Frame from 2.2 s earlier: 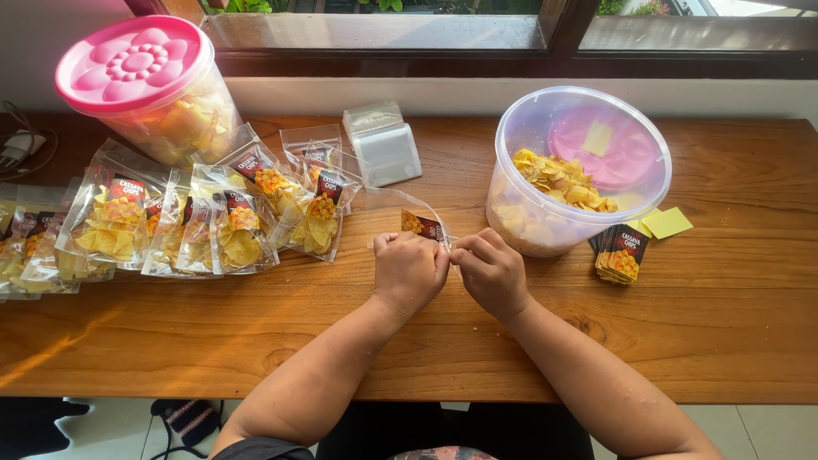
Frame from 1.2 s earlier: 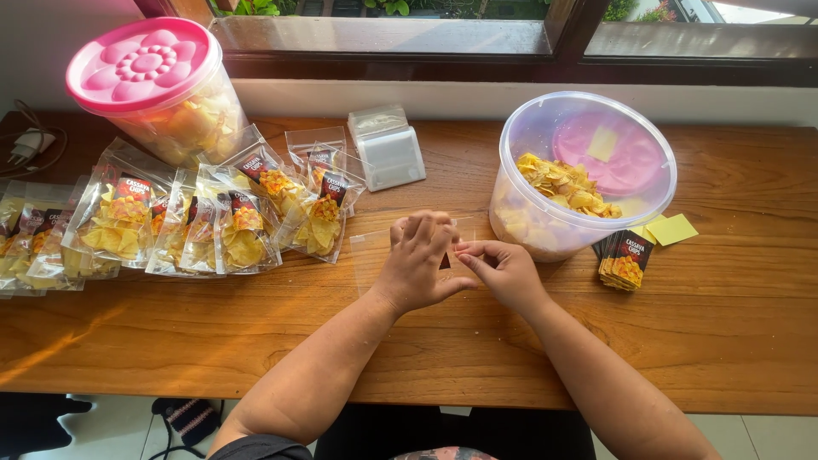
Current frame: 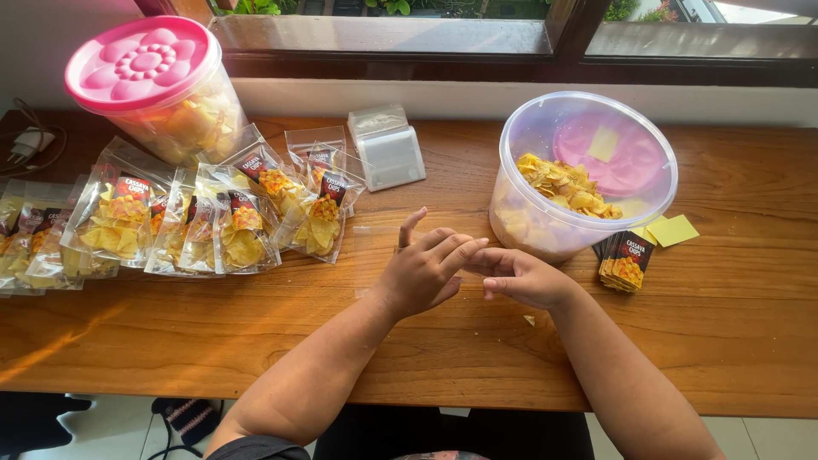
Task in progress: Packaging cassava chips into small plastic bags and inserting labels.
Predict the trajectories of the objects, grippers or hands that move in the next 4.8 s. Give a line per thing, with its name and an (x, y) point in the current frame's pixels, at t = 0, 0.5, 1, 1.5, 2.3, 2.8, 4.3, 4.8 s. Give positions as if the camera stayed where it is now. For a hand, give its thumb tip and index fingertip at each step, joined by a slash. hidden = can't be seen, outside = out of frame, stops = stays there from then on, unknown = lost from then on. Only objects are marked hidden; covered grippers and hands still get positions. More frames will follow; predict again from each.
clear zip bag with cassava chips label: (377, 249) (458, 274) (426, 236) (465, 262) (457, 249) (457, 248) (443, 243) (438, 251)
left hand: (455, 274)/(478, 240) (463, 281)/(480, 243) (454, 271)/(468, 219) (468, 269)/(477, 238) (475, 282)/(476, 220) (434, 238)/(438, 216) (470, 277)/(457, 214) (472, 269)/(458, 215)
right hand: (483, 283)/(458, 255) (486, 274)/(456, 259) (462, 271)/(460, 255) (462, 295)/(445, 258) (483, 295)/(456, 241) (480, 289)/(455, 239) (470, 288)/(455, 245) (461, 277)/(455, 246)

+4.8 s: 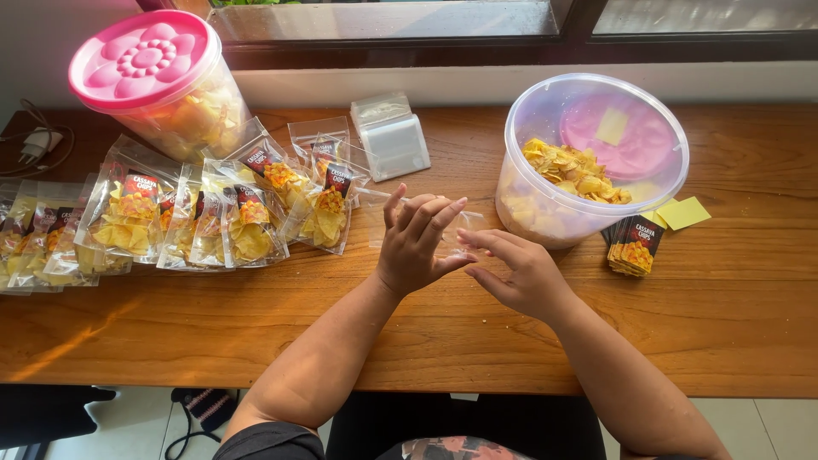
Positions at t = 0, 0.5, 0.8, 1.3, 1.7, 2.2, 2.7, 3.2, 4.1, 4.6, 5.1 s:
clear zip bag with cassava chips label: (445, 238) (449, 237) (452, 238) (452, 232) (449, 230) (448, 230) (444, 229) (445, 227) (442, 231) (440, 228) (432, 221)
handful of yellow cassava chips: hidden hidden hidden hidden hidden hidden (597, 156) (563, 163) (501, 227) (504, 222) (465, 202)
left hand: (479, 254)/(464, 201) (486, 260)/(469, 212) (483, 260)/(473, 217) (464, 244)/(459, 213) (477, 267)/(462, 204) (473, 266)/(457, 203) (473, 267)/(452, 201) (478, 271)/(449, 200) (484, 272)/(450, 200) (478, 269)/(447, 199) (473, 258)/(432, 188)
right hand: (469, 263)/(461, 232) (474, 255)/(469, 221) (468, 259)/(474, 224) (584, 166)/(582, 165) (598, 224)/(572, 176) (603, 204)/(582, 185) (593, 176)/(593, 164) (573, 184)/(567, 163) (500, 240)/(470, 214) (507, 227)/(471, 196) (454, 216)/(455, 187)

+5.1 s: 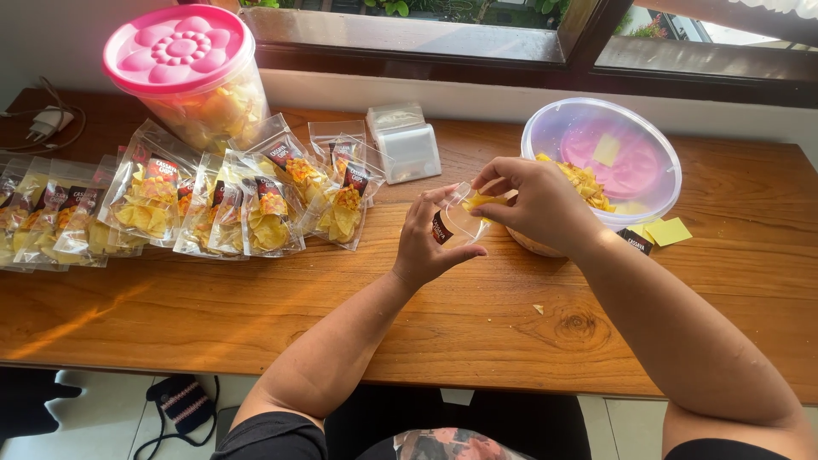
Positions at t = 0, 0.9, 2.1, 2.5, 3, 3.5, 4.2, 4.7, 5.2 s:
clear zip bag with cassava chips label: (451, 218) (448, 213) (444, 213) (446, 213) (453, 220) (449, 217) (445, 215) (393, 195) (411, 215)
handful of yellow cassava chips: hidden hidden hidden hidden (602, 153) (483, 180) (472, 188) (393, 191) (413, 216)
left hand: (488, 255)/(453, 189) (482, 240)/(446, 183) (478, 234)/(440, 179) (480, 237)/(442, 180) (484, 248)/(453, 194) (486, 240)/(444, 185) (484, 240)/(441, 184) (435, 193)/(381, 158) (371, 182)/(392, 157)
right hand: (475, 214)/(477, 188) (564, 228)/(546, 170) (547, 220)/(536, 206) (552, 219)/(545, 213) (597, 171)/(599, 165) (476, 201)/(483, 176) (473, 204)/(480, 181) (449, 218)/(458, 208) (445, 265)/(446, 254)

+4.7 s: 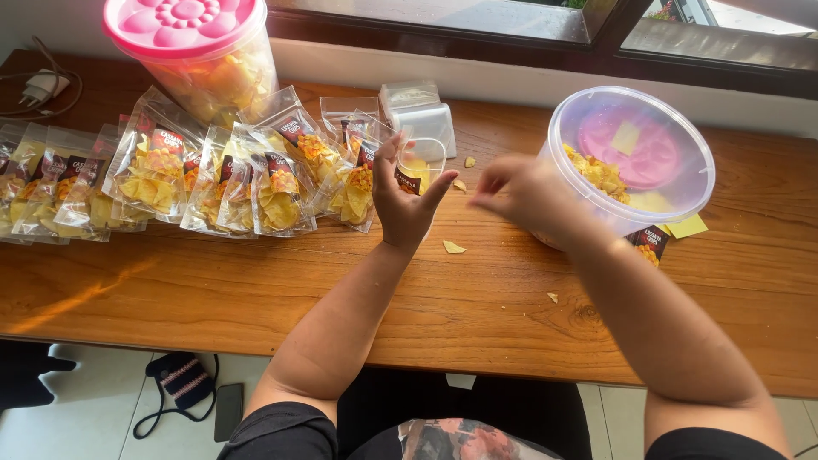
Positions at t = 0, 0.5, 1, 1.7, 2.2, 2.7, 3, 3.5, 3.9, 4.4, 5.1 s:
clear zip bag with cassava chips label: (415, 176) (431, 198) (422, 189) (425, 187) (434, 187) (446, 184) (457, 188) (465, 197) (467, 199) stops
handful of yellow cassava chips: (415, 172) (433, 199) (426, 189) (431, 193) (440, 203) (438, 185) (452, 189) (464, 199) (464, 203) stops
broken yellow chip piece: (460, 185) (460, 185) (457, 182) (464, 162) (473, 148) (489, 122) (476, 183) hidden hidden hidden hidden
left hand: (459, 175)/(404, 137) (393, 162)/(412, 136) (409, 162)/(401, 138) (420, 168)/(408, 142) (443, 178)/(425, 145) (481, 199)/(437, 150) (493, 212)/(450, 155) (497, 221)/(462, 163) (502, 226)/(462, 164) (503, 232)/(465, 168) (501, 232)/(468, 171)
right hand: (469, 203)/(478, 193) (458, 251)/(459, 240) (458, 195)/(461, 180) (467, 165)/(474, 162) (447, 178)/(457, 174) (492, 142)/(502, 134) (485, 169)/(489, 157) (588, 168)/(598, 141) (595, 199)/(589, 160) (590, 191)/(589, 173) (599, 163)/(597, 146)

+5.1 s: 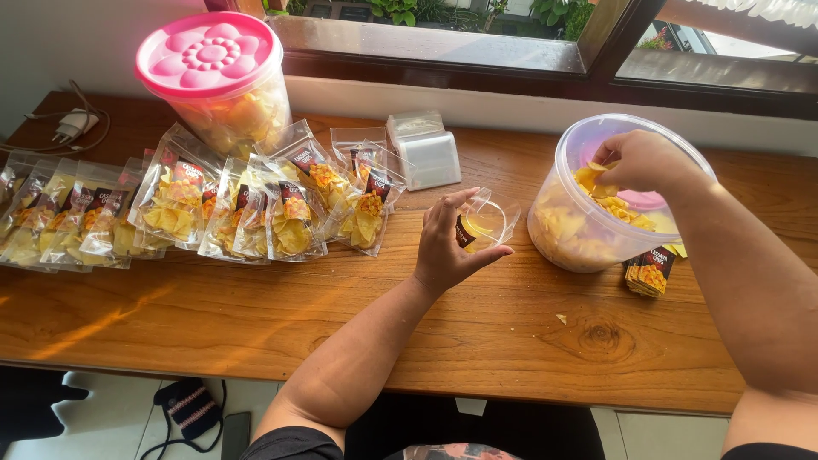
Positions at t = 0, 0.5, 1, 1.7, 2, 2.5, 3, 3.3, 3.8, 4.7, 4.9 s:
clear zip bag with cassava chips label: (478, 224) (478, 224) (481, 226) (469, 217) (468, 215) (420, 191) (369, 181) (372, 181) (366, 183) (493, 245) (494, 247)
filled bag of cassava chips: (367, 210) (367, 210) (367, 210) (367, 210) (367, 210) (367, 210) (393, 196) (395, 196) (392, 204) (363, 212) (363, 212)
handful of yellow cassava chips: (592, 175) (617, 158) (607, 163) (494, 193) (494, 194) (417, 181) (365, 174) (368, 174) (362, 175) (489, 245) (491, 249)
left hand: (508, 253)/(474, 195) (509, 253)/(476, 195) (511, 256)/(479, 199) (504, 238)/(462, 186) (504, 238)/(465, 186) (451, 198)/(403, 161) (384, 170)/(356, 155) (389, 172)/(351, 150) (384, 173)/(354, 159) (515, 275)/(498, 217) (515, 278)/(499, 220)
right hand: (601, 185)/(599, 169) (620, 164)/(625, 151) (610, 169)/(613, 154) (502, 205)/(498, 184) (496, 205)/(493, 183) (495, 177)/(502, 189) (389, 259)/(391, 244) (382, 246)/(389, 241) (383, 251)/(392, 249) (564, 292)/(569, 279) (561, 327)/(562, 317)

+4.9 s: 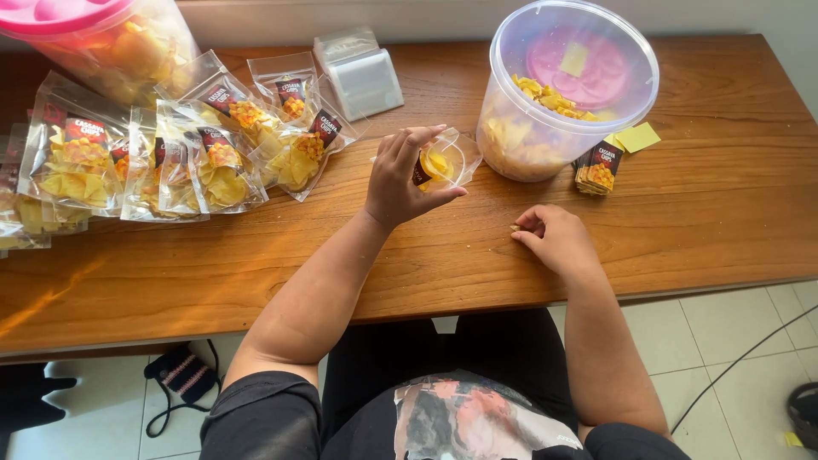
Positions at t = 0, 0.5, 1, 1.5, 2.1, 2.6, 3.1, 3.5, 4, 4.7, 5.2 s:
clear zip bag with cassava chips label: (440, 162) (445, 170) (374, 139) (460, 136) (449, 152) (439, 169) (447, 174) (446, 180) (448, 191) (443, 196) (437, 194)
handful of yellow cassava chips: (437, 165) (443, 170) (370, 129) (457, 135) hidden hidden hidden hidden hidden hidden hidden
small pale chip crumb: (515, 229) (503, 178) hidden hidden hidden hidden hidden hidden hidden hidden hidden
left hand: (466, 191)/(441, 131) (475, 199)/(449, 137) (406, 136)/(336, 102) (468, 199)/(440, 119) (437, 148)/(434, 111) (426, 134)/(431, 125) (435, 136)/(444, 133) (438, 136)/(445, 134) (449, 150)/(450, 149) (440, 143)/(443, 155) (430, 133)/(430, 157)
right hand: (520, 237)/(521, 227) (503, 186)/(509, 182) (422, 153)/(423, 123) (473, 141)/(460, 106) (468, 141)/(454, 108) (469, 136)/(468, 136) (467, 141)/(473, 143) (469, 140)/(480, 150) (457, 152)/(468, 160) (449, 154)/(455, 155) (455, 151)/(465, 158)

